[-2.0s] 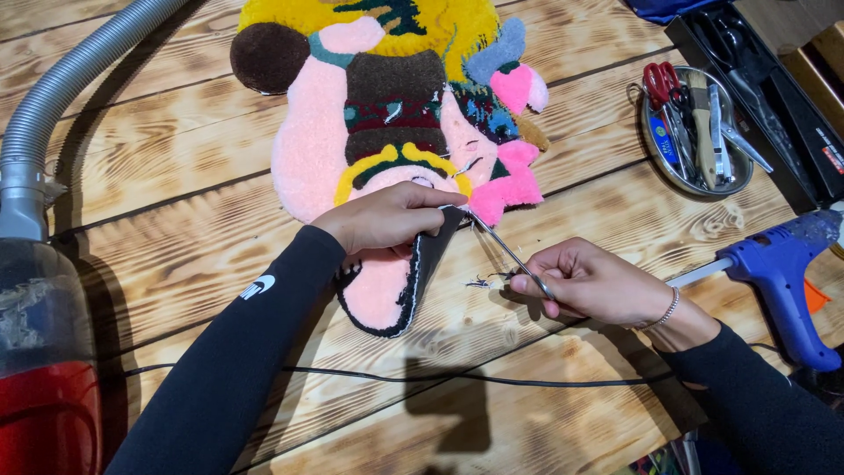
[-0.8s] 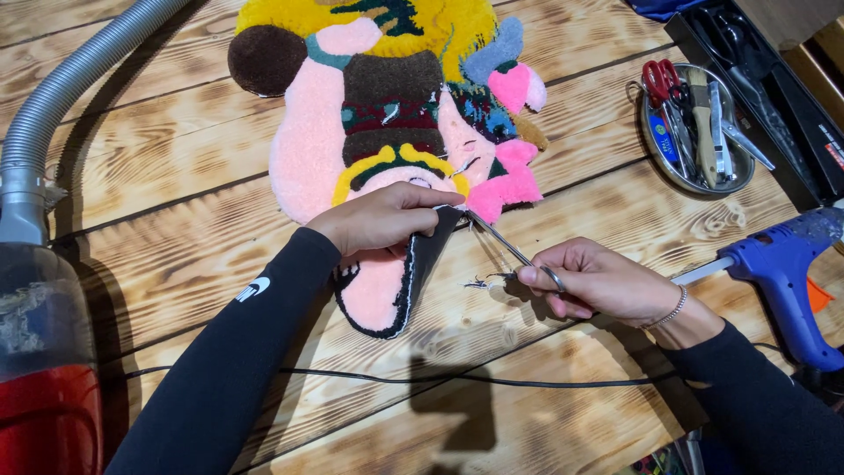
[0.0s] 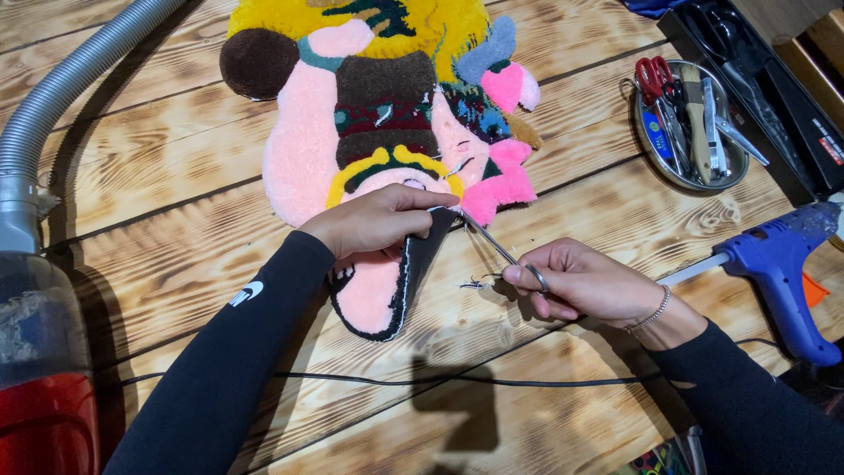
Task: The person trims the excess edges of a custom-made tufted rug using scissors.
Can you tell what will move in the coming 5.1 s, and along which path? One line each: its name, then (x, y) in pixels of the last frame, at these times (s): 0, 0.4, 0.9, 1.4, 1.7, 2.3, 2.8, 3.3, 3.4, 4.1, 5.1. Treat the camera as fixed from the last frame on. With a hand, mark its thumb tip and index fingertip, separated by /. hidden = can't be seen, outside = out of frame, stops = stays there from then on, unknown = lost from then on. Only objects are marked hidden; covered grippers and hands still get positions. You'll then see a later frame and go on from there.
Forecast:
right hand: (511, 270)/(532, 300) (502, 282)/(520, 314) (502, 279)/(518, 310) (501, 282)/(533, 310) (512, 268)/(532, 296) (513, 274)/(526, 300) (512, 271)/(531, 299) (514, 273)/(534, 303) (511, 269)/(531, 302) stops

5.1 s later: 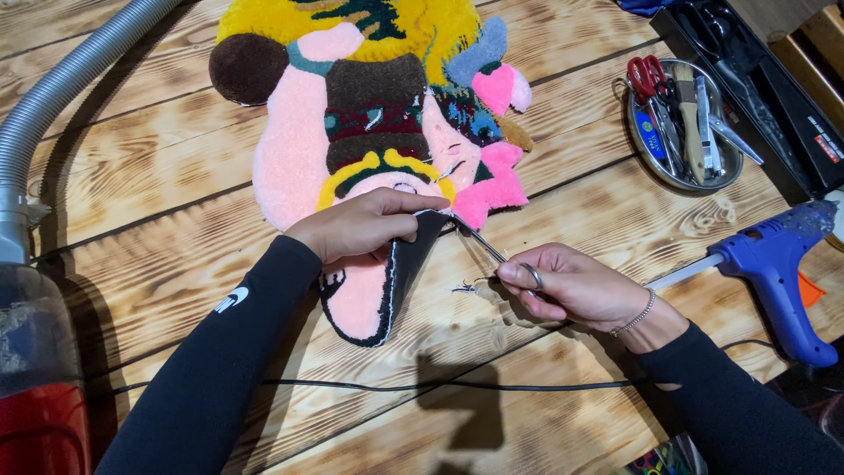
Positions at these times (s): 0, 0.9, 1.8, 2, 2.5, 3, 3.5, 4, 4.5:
colorful tufted rug: (374, 139) (373, 141) (392, 141) (394, 144) (394, 143) (395, 149) (394, 152) (396, 147) (401, 147)
silver metal scissors: (496, 253) (490, 262) (490, 260) (491, 263) (494, 265) (498, 266) (494, 279) (487, 283) (483, 280)
left hand: (413, 232)/(451, 207) (362, 201)/(426, 171) (384, 191)/(449, 167) (390, 198)/(455, 172) (396, 200)/(459, 175) (407, 217)/(464, 186) (428, 250)/(466, 209) (423, 252)/(465, 216) (422, 249)/(465, 216)
right hand: (507, 266)/(524, 297) (505, 321)/(552, 318) (485, 303)/(530, 331) (484, 301)/(512, 338) (493, 295)/(510, 338) (499, 289)/(507, 333) (489, 301)/(503, 342) (475, 310)/(494, 344) (469, 312)/(487, 346)

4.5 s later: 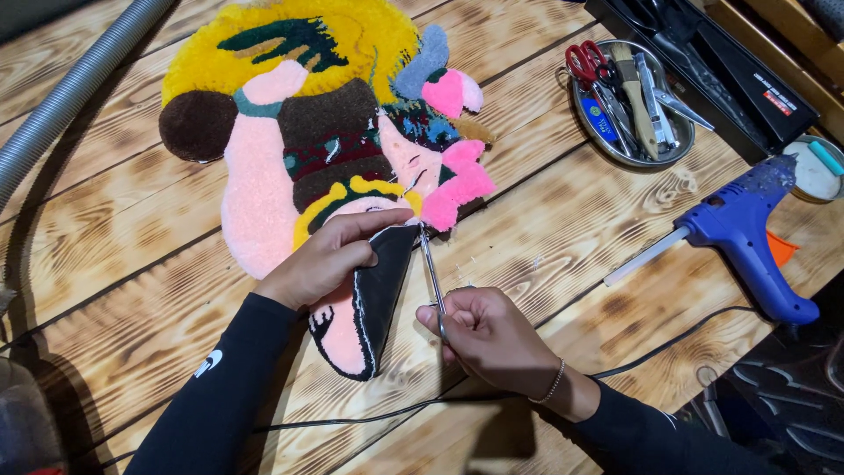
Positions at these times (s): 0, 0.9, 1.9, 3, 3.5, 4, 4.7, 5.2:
colorful tufted rug: (334, 161) (334, 160) (337, 160) (297, 141) (295, 138) (289, 132) (284, 126) (275, 131)
silver metal scissors: (434, 281) (430, 280) (429, 284) (489, 247) hidden hidden hidden (471, 260)
left hand: (371, 259)/(412, 219) (378, 262)/(415, 217) (375, 261)/(414, 217) (271, 177)/(349, 149) (279, 168)/(352, 141) (277, 159)/(348, 128) (275, 156)/(346, 123) (254, 159)/(331, 126)
right hand: (423, 315)/(446, 346) (416, 309)/(443, 344) (413, 313)/(434, 344) (514, 278)/(518, 258) (389, 207)/(376, 177) (382, 181)/(374, 165) (395, 162)/(390, 158) (393, 188)/(390, 191)

